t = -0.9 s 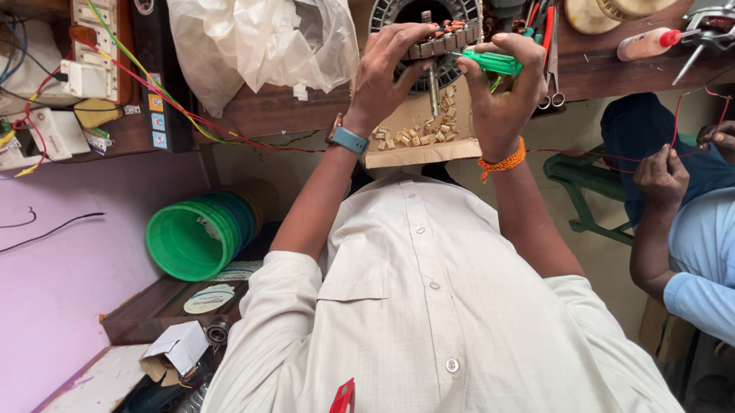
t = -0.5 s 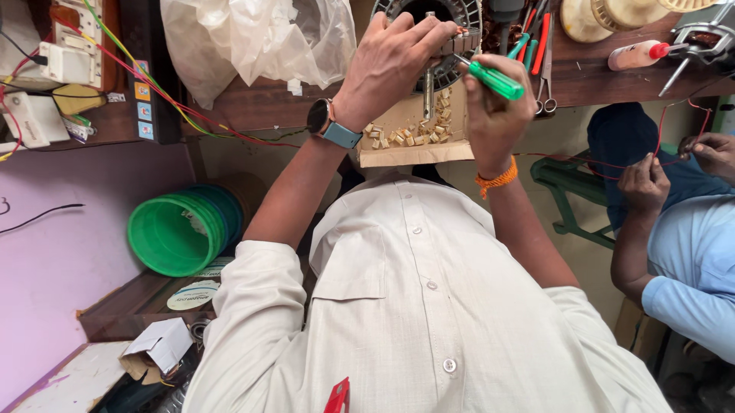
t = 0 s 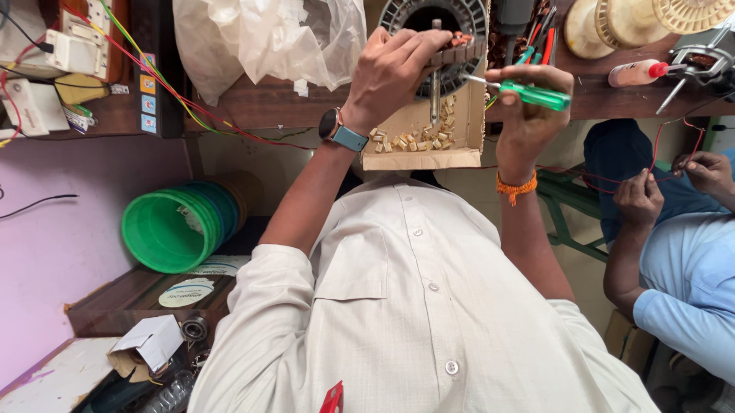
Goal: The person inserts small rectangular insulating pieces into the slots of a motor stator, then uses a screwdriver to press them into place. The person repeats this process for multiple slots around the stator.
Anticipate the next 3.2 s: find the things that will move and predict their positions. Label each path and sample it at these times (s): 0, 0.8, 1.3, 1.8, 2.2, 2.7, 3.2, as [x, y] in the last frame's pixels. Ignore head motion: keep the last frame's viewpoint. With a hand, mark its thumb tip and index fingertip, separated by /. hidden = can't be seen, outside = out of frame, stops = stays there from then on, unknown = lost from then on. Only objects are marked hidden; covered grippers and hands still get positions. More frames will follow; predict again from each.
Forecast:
green-handled screwdriver: [525, 93] [510, 70] [482, 99] [516, 70] [503, 80] [580, 50] hidden
left hand: [430, 62]/[443, 33] [435, 72]/[455, 34] [439, 66]/[458, 34] [436, 61]/[462, 29] [440, 62]/[462, 31] [437, 69]/[446, 29] [435, 67]/[435, 45]
right hand: [505, 89]/[531, 71] [484, 60]/[505, 53] [461, 81]/[478, 77] [488, 62]/[506, 53] [471, 65]/[488, 63] [574, 38]/[563, 44] [561, 51]/[552, 52]

